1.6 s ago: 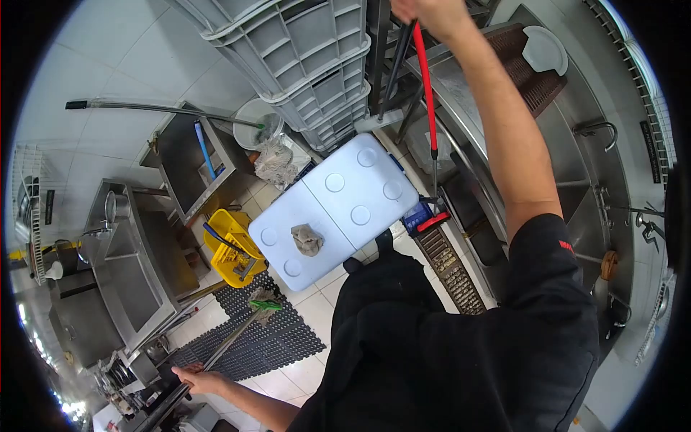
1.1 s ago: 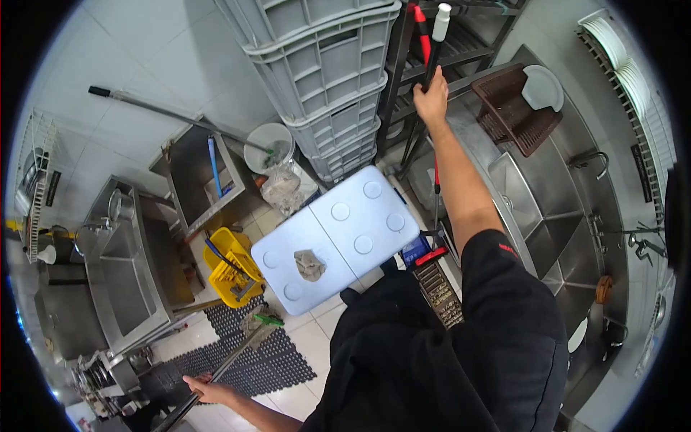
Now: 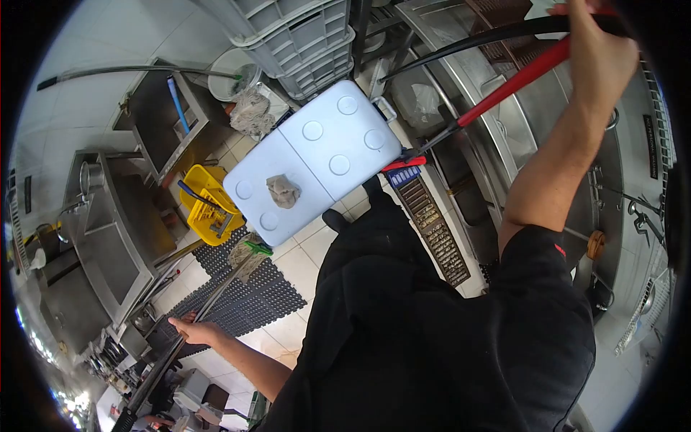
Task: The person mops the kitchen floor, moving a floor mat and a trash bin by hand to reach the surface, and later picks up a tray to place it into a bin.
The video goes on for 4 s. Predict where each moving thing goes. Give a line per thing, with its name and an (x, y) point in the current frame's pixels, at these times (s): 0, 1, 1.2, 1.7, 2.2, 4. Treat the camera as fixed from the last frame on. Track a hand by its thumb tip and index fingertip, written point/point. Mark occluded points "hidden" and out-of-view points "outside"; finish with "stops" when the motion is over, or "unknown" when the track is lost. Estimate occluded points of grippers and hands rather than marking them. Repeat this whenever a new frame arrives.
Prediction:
string mop with green clamp and metal handle: (211, 302) (215, 325) (218, 330) (226, 319) hidden hidden
red broom and black-handled scrub brush: (491, 99) (387, 68) (339, 41) (377, 3) hidden hidden
left hand: (169, 320)/(186, 320) (182, 346)/(197, 345) (189, 351)/(203, 350) (193, 345)/(208, 343) unknown

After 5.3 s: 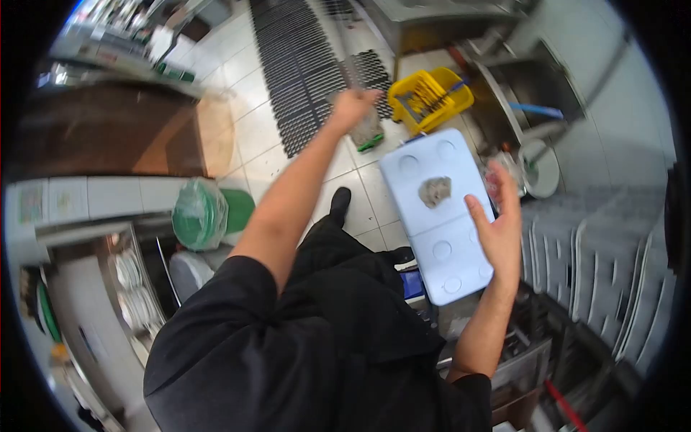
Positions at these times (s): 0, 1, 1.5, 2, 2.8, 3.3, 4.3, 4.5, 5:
string mop with green clamp and metal handle: (353, 86) (181, 18) (188, 25) (192, 16) (190, 8) outside outside (175, 15) (181, 8)
left hand: (373, 95)/(371, 100) outside/(218, 4) (212, 23)/(210, 27) (211, 16)/(209, 16) (204, 10)/(202, 11) outside outside (185, 16)/(185, 16) (198, 6)/(195, 6)

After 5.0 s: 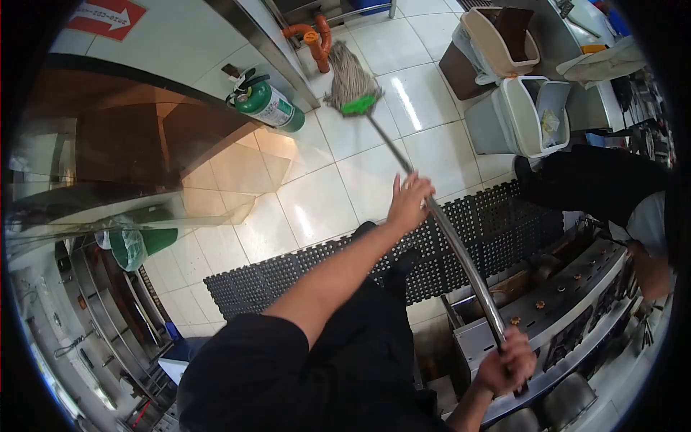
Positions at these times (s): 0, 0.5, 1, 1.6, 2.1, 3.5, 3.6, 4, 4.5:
string mop with green clamp and metal handle: (410, 173) (414, 178) (527, 308) (483, 221) (476, 198) (454, 222) (436, 197) (394, 205) (328, 241)
left hand: (424, 202)/(430, 189) (404, 164)/(398, 153) (515, 299)/(509, 292) (471, 230)/(470, 220) (464, 229)/(466, 215) (464, 231)/(458, 232) (442, 202)/(440, 203) (431, 203)/(427, 201) (337, 212)/(333, 214)
right hand: (520, 358)/(509, 355) (489, 298)/(477, 300) outside (516, 391)/(502, 382) (517, 357)/(508, 354) (595, 384)/(582, 391) (577, 347)/(564, 355) (551, 364)/(540, 365) (422, 370)/(420, 366)

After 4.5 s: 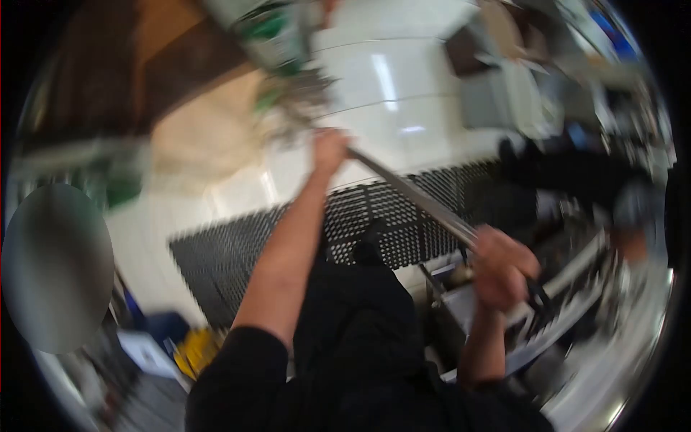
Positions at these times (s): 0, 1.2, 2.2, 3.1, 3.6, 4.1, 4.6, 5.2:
string mop with green clamp and metal handle: (362, 158) (405, 73) (431, 59) (431, 11) (470, 40) (297, 124) (381, 141) (218, 204)
gray swing-lid trash bin: (507, 97) (519, 104) stops
left hand: (348, 146)/(344, 148) (383, 24)/(387, 45) (418, 28)/(424, 46) (444, 5)/(433, 10) (457, 65)/(453, 66) (297, 137)/(270, 132) (418, 122)/(403, 133) (244, 189)/(240, 189)
right hand: (523, 276)/(508, 280) (534, 102)/(539, 103) (531, 33)/(521, 33) outside unknown

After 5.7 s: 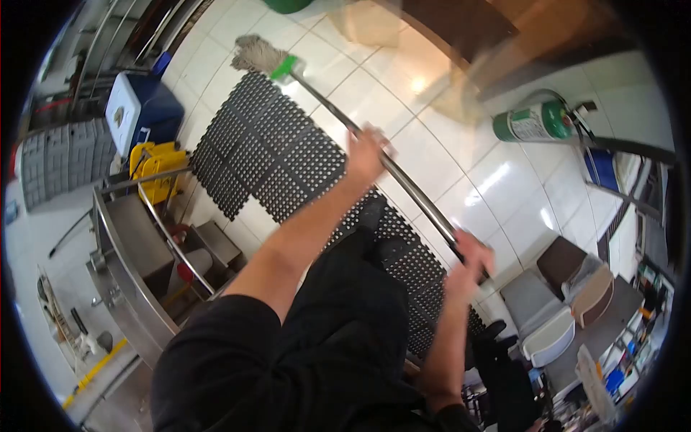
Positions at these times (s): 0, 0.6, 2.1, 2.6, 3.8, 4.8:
string mop with green clamp and metal handle: (362, 138) (520, 235) (513, 151) (349, 20) (328, 102) (175, 35)
left hand: (392, 156)/(388, 145) (526, 283)/(525, 282) (524, 215)/(510, 207) (366, 48)/(366, 46) (348, 160)/(352, 152) (218, 39)/(218, 43)
right hand: (473, 250)/(467, 242) (583, 332)/(563, 333) unknown

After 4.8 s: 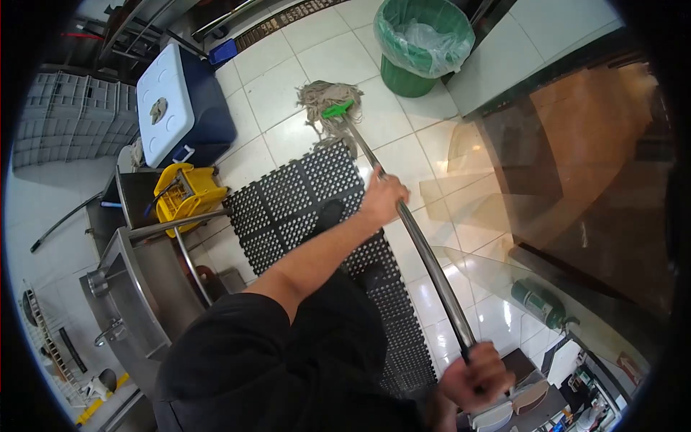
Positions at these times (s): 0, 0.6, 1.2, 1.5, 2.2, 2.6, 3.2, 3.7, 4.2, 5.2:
string mop with green clamp and metal handle: (397, 202) (332, 34) (320, 10) (322, 0) outside outside outside outside outside outside
left hand: (406, 197)/(401, 198) (367, 67)/(361, 70) (352, 35)/(349, 37) (347, 29)/(346, 25) outside outside outside outside outside (284, 8)/(281, 10)
right hand: (501, 378)/(479, 379) (367, 9)/(334, 43) outside/(326, 5) outside/(312, 2) outside outside outside outside outside outside

